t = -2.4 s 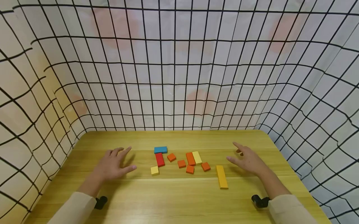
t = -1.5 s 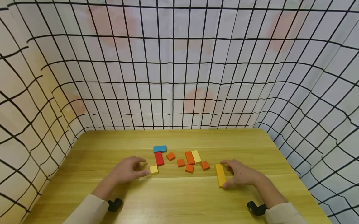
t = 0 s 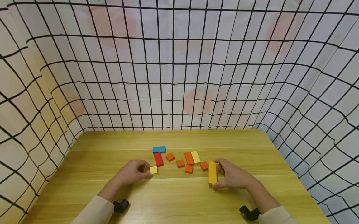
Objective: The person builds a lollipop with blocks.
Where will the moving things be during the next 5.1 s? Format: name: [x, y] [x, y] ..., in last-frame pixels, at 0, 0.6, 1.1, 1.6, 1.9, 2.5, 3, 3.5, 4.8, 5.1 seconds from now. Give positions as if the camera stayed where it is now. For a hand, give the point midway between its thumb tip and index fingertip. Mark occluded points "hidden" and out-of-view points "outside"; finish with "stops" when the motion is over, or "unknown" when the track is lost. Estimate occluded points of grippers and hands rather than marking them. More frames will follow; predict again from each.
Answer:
long yellow block: [213, 173] [199, 176] [188, 180] [180, 186] [178, 187] stops
small pale yellow square block: [153, 170] [153, 170] [153, 170] [153, 170] [153, 170] [154, 171] [160, 173] [172, 170] [178, 172] [178, 172]
left hand: [154, 172] [154, 172] [154, 172] [154, 172] [154, 172] [155, 172] [161, 174] [173, 172] [180, 174] [183, 178]
right hand: [215, 173] [201, 176] [190, 180] [182, 185] [182, 188] [181, 187] [182, 187] [182, 185] stops

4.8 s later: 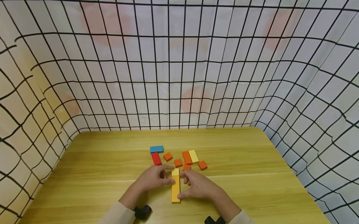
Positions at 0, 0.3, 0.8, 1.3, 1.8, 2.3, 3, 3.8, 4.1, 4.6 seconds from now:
pale yellow rectangular block: [194, 156] [194, 156] [194, 156] [193, 155] [194, 155] [191, 156] [179, 171] stops
left hand: [177, 174] [181, 178] [181, 180] [181, 183] stops
right hand: [181, 186] [181, 183] [195, 161] [197, 159] [198, 159] [196, 159] [184, 174] [182, 170] stops

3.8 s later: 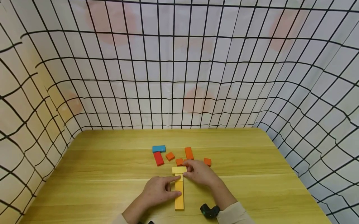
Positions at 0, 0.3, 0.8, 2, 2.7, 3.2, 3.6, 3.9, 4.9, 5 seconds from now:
right hand: [185, 170] [185, 171] [185, 171] [185, 171] [187, 165] [183, 162] [181, 160] [178, 160] [179, 159] [181, 158]

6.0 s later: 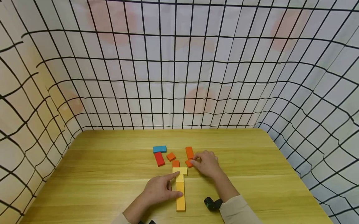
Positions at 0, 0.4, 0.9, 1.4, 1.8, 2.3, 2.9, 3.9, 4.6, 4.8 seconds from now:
right hand: [194, 161] [196, 163] [195, 163] [189, 162] [187, 162] [186, 162] [186, 162] [194, 152] stops

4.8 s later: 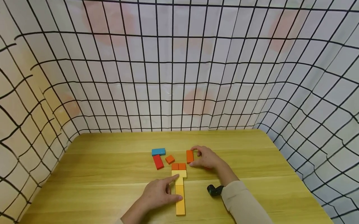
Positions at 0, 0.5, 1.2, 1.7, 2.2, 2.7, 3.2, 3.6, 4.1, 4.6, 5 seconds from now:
red rectangular block: [158, 162] [158, 162] [158, 162] [158, 162] [158, 162] [158, 162] [158, 162] [158, 162] [159, 162] [160, 162] [165, 171]
left hand: [184, 185] [184, 185] [184, 185] [184, 185] [184, 185] [184, 185] [183, 184] [167, 165] [162, 162] [162, 163] [168, 170]

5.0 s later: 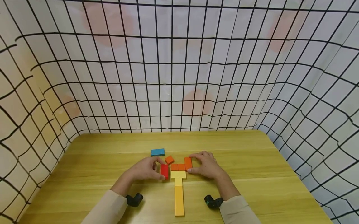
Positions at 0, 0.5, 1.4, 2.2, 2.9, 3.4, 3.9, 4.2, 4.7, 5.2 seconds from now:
red rectangular block: [164, 172] [166, 169] [167, 164] stops
small orange square block: [169, 160] [169, 160] [169, 160] [169, 160] [169, 160] [173, 154] [175, 154] [176, 155] [175, 154] [172, 152]
left hand: [168, 171] [170, 169] [171, 163] [171, 163] [173, 156] [174, 152] [173, 153] [174, 153] [178, 153] [173, 150]

